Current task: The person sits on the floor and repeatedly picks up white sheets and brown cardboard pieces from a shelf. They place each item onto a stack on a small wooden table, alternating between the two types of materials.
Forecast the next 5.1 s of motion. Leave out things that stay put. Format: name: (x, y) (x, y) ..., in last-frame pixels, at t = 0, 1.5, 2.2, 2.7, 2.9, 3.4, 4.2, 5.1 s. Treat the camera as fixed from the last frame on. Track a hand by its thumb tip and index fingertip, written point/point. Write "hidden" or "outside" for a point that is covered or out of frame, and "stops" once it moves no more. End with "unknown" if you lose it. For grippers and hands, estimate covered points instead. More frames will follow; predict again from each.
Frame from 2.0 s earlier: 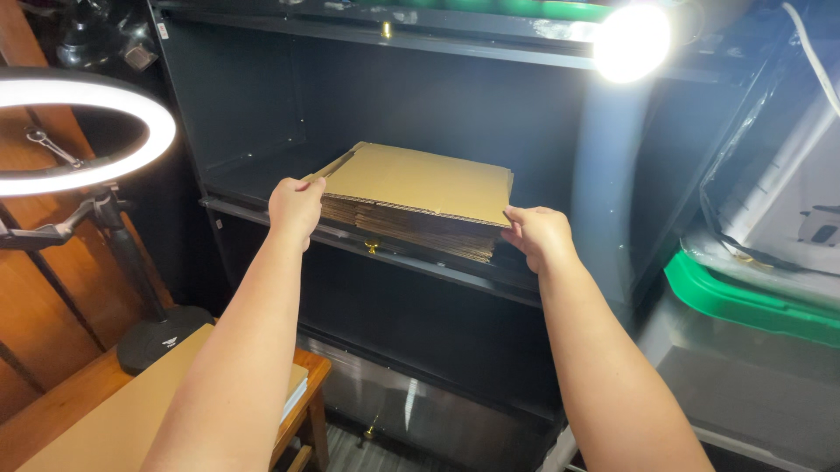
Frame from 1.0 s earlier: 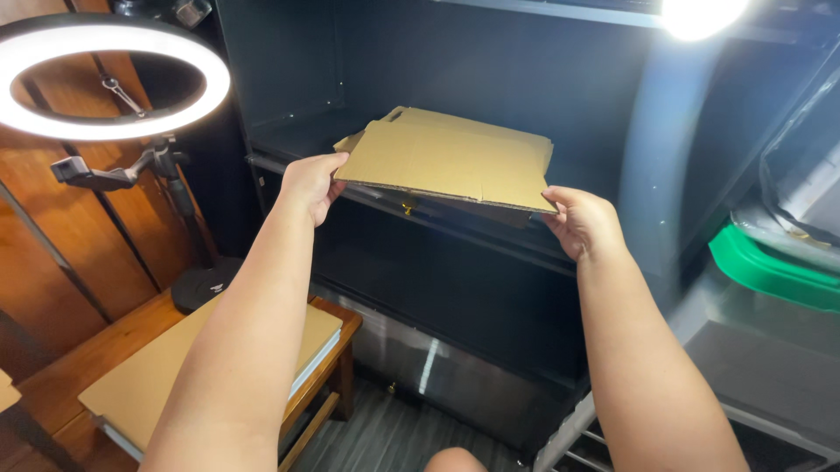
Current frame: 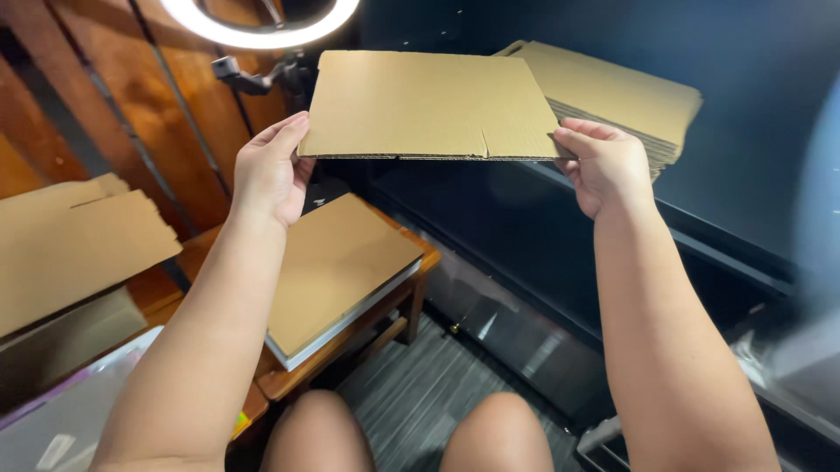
brown cardboard sheet: (427, 106) (307, 260) (307, 261) (311, 254) (312, 253) (318, 249) stops
left hand: (309, 118)/(308, 117) (267, 321)/(251, 316) (265, 324)/(245, 316) (313, 307)/(311, 301) stops
right hand: (555, 130)/(569, 122) (411, 235)/(406, 229) (408, 237)/(409, 230) (377, 277)/(376, 269) (388, 285)/(378, 270) (395, 304)/(378, 272) stops

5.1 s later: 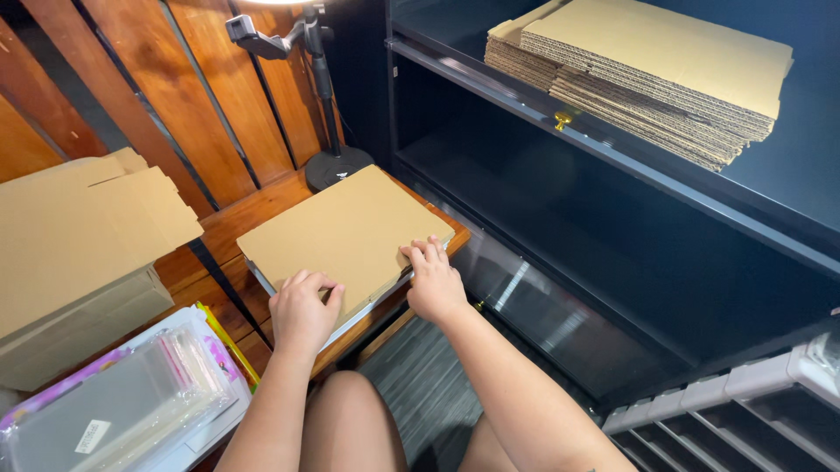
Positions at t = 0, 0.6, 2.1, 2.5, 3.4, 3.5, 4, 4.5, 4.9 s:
brown cardboard sheet: (660, 50) (660, 50) (660, 50) (664, 31) (674, 31) (673, 34) (667, 41) (625, 57) (545, 76)
left hand: (339, 290)/(335, 289) (340, 290)/(335, 289) (493, 77)/(482, 58) (543, 35)/(524, 7) (545, 49)/(530, 28) (542, 49)/(525, 28) (539, 12)/(510, 29) (489, 42)/(481, 45) (408, 82)/(405, 81)
right hand: (421, 291)/(405, 255) (420, 291)/(405, 255) (772, 78)/(779, 70) (765, 88)/(779, 86) (793, 93)/(787, 107) (793, 95)/(789, 110) (772, 103)/(776, 117) (743, 116)/(758, 119) (681, 133)/(692, 123)

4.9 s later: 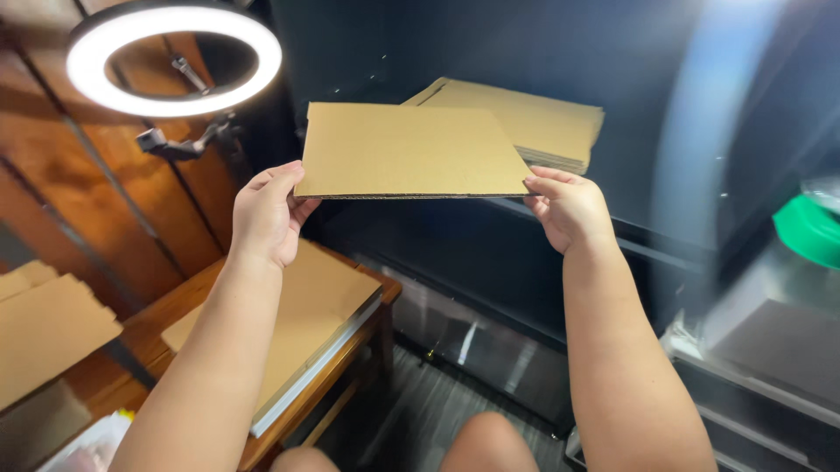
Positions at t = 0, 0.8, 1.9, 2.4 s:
brown cardboard sheet: (411, 151) (266, 251) (264, 320) (264, 319)
left hand: (300, 169)/(300, 167) (181, 333)/(169, 325) (226, 400)/(210, 394) (227, 400)/(205, 392)
right hand: (523, 178)/(532, 170) (388, 228)/(394, 221) (368, 279)/(362, 274) (366, 281)/(362, 274)

